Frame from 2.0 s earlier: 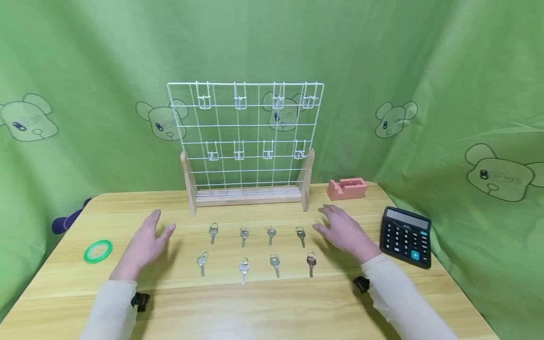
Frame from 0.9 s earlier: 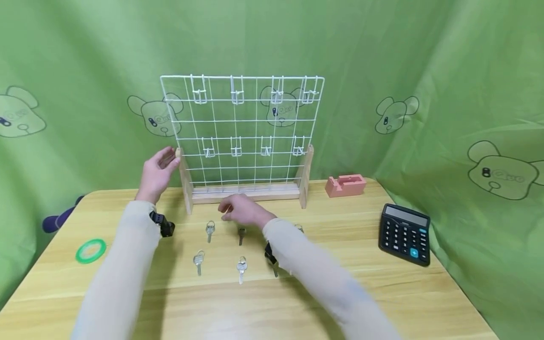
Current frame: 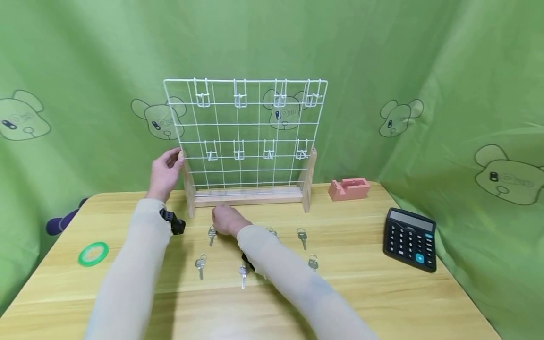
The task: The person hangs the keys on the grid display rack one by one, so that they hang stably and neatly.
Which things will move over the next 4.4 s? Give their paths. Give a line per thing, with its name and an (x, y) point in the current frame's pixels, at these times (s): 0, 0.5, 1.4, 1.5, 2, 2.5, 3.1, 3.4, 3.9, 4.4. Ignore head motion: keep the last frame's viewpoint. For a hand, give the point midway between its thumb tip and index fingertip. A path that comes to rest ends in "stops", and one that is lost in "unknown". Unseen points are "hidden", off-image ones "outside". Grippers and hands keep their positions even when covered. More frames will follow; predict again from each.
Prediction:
metal key with ring: (212, 235) (213, 238) (208, 217) (208, 215) (210, 196) (209, 182) (207, 161) (208, 150) (202, 129) (203, 115)
right hand: (231, 224) (230, 224) (223, 210) (222, 206) (223, 187) (222, 170) (220, 148) (220, 136) (216, 116) (218, 100)

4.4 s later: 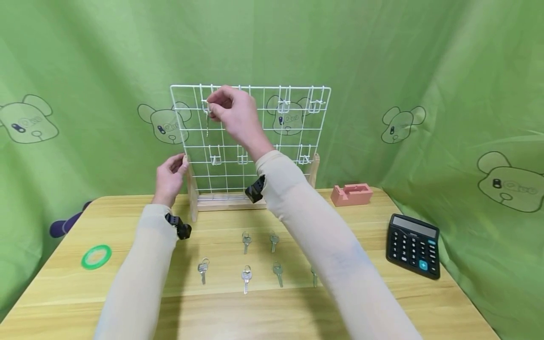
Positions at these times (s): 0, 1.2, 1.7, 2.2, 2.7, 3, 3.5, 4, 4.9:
right hand: (223, 105) (231, 119) (243, 180) (257, 213) (259, 225) stops

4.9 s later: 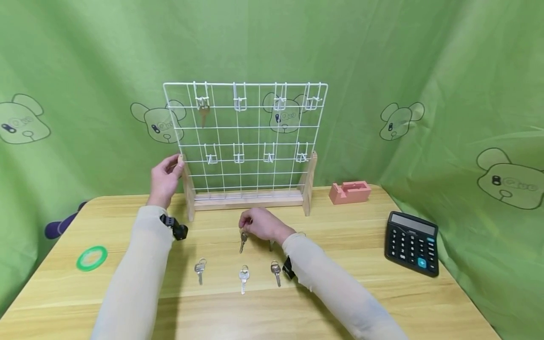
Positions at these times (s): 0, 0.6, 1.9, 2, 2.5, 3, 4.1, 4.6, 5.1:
metal key with ring: (243, 240) (243, 228) (243, 202) (243, 200) (242, 187) (241, 163) (240, 128) (241, 112) (242, 113)
right hand: (256, 228) (257, 219) (258, 193) (258, 191) (257, 177) (257, 154) (256, 117) (258, 101) (258, 103)

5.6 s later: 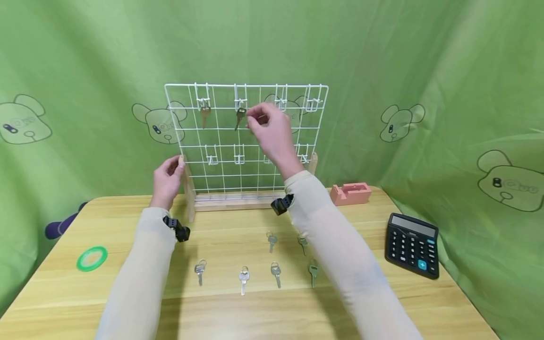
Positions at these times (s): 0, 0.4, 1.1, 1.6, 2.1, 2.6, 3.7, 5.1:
metal key with ring: (272, 242) (272, 242) (272, 242) (272, 242) (272, 242) (272, 241) (277, 225) (282, 200)
right hand: (260, 118) (269, 142) (286, 197) (288, 218) (283, 230) (284, 231) (290, 221) (297, 193)

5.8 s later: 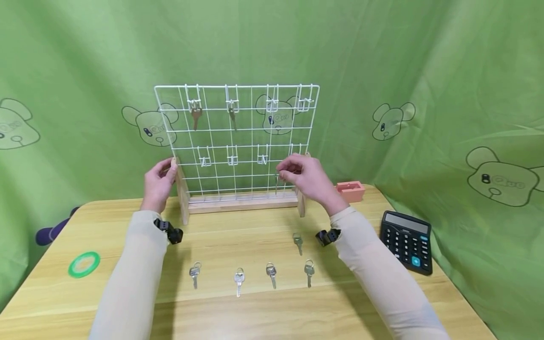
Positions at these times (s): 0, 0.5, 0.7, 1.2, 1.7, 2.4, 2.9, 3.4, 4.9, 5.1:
metal key with ring: (278, 181) (276, 172) (277, 167) (276, 159) (275, 149) (275, 127) (273, 117) stops
right hand: (292, 173) (292, 163) (292, 160) (291, 151) (291, 140) (295, 115) (294, 106) (294, 109) (305, 208) (309, 217)

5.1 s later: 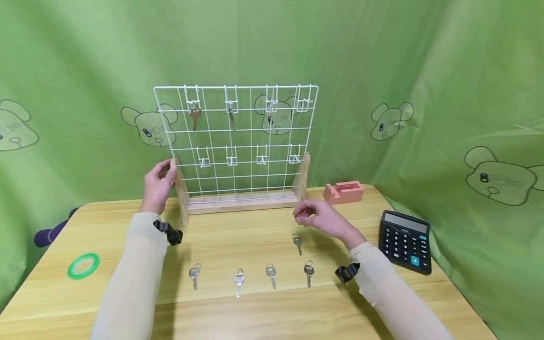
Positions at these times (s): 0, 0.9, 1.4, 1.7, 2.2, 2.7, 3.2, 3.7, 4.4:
metal key with ring: (298, 243) (298, 243) (298, 243) (298, 244) (299, 241) (298, 225) (301, 209) (302, 194) (304, 172)
right hand: (308, 217) (311, 234) (309, 235) (309, 234) (312, 229) (313, 216) (317, 199) (318, 185) (318, 163)

